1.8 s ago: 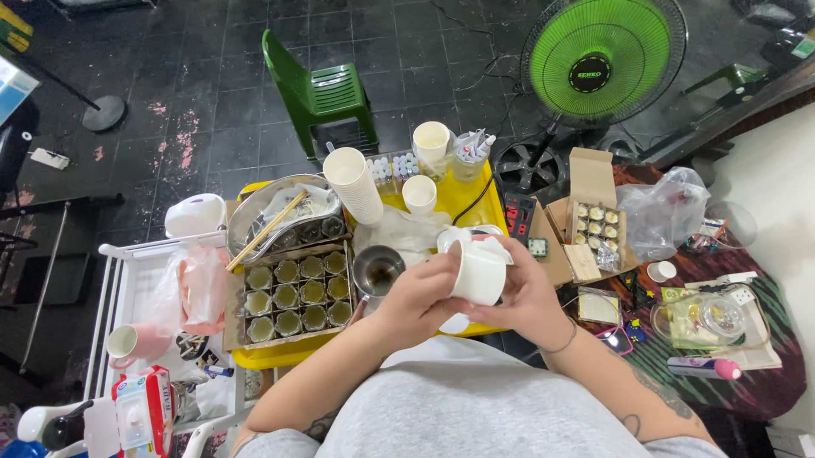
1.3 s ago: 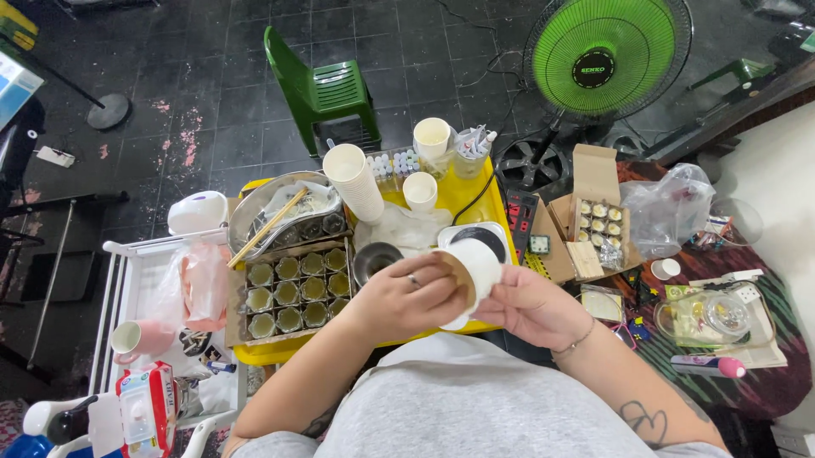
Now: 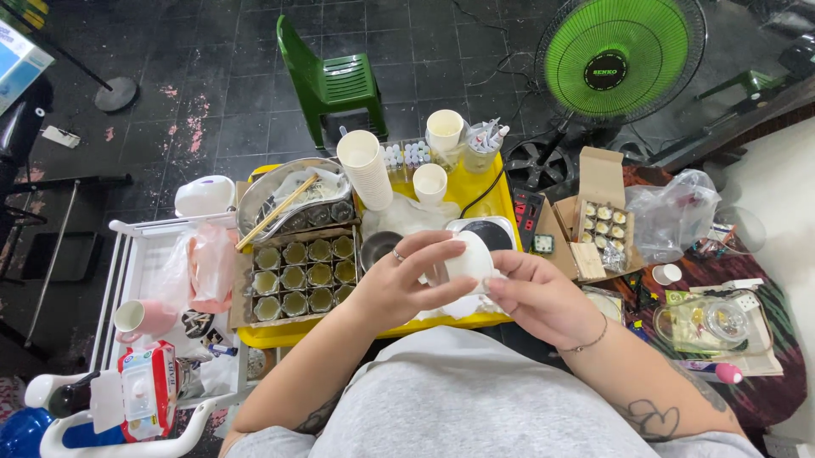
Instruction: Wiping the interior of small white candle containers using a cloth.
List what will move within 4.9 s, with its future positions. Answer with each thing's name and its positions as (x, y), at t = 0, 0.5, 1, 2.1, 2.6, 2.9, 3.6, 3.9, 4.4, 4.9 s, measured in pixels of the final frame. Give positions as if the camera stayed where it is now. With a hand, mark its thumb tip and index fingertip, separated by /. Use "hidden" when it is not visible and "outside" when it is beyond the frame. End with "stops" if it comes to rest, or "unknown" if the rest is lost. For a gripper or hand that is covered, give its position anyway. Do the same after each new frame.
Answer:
white paper cup: (465, 263) (450, 276) (448, 251) (444, 268) (440, 251) (424, 245) (359, 146) stops
white paper cup: (429, 182) (429, 182) (429, 182) (429, 182) (429, 182) (429, 182) (429, 182) (429, 182) (426, 174) (457, 170)
small white wiping cloth: hidden hidden hidden hidden hidden (493, 257) (551, 287) (547, 290) (549, 295) (553, 275)
left hand: (443, 287)/(476, 287) (435, 244)/(463, 255) (439, 266)/(431, 225) (429, 237)/(454, 273) (419, 250)/(437, 230) (399, 235)/(418, 222) (386, 160)/(312, 133) (438, 198)/(443, 180) (427, 194)/(427, 195) (455, 175)/(441, 179)
right hand: (493, 286)/(470, 269) (472, 299)/(453, 289) (455, 291)/(449, 278) (469, 276)/(459, 280) (445, 289)/(447, 264) (498, 269)/(499, 265) (567, 291)/(564, 288) (563, 294)/(558, 289) (564, 299)/(561, 296) (566, 281)/(566, 271)

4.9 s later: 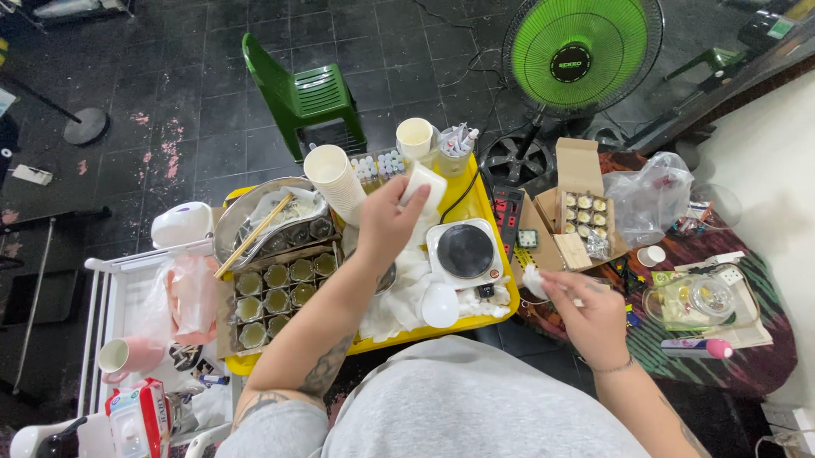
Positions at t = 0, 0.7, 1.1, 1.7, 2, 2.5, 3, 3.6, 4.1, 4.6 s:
white paper cup: (424, 190) (389, 245) (423, 262) (428, 261) (426, 256) (421, 265) (426, 323) (412, 300) (421, 330) (435, 311)
small white wiping cloth: (534, 281) hidden hidden hidden hidden (509, 281) hidden hidden hidden hidden
left hand: (427, 190)/(414, 195) (404, 265)/(395, 262) (429, 278)/(413, 249) (439, 280)/(418, 250) (437, 276)/(417, 247) (437, 285)/(395, 234) (444, 355)/(444, 285) (434, 333)/(413, 294) (420, 284)/(442, 297) (444, 331)/(430, 282)
right hand: (547, 286)/(545, 275) (464, 341)/(456, 271) (431, 331)/(437, 280) (433, 327)/(443, 287) (432, 327)/(442, 285) (515, 301)/(504, 240) (461, 331)/(443, 325) (445, 327)/(430, 322) (461, 348)/(425, 333) (461, 323)/(445, 297)

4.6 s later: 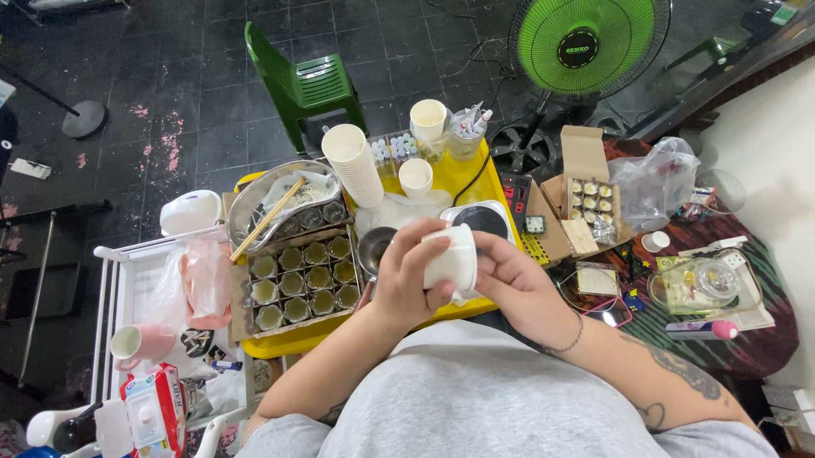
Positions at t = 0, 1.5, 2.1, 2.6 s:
white paper cup: (450, 261) (470, 212) (472, 199) (425, 247)
left hand: (458, 283)/(444, 236) (467, 215)/(461, 187) (450, 214)/(453, 176) (394, 211)/(425, 217)
right hand: (471, 283)/(456, 257) (483, 261)/(470, 232) (490, 234)/(482, 230) (436, 267)/(416, 260)

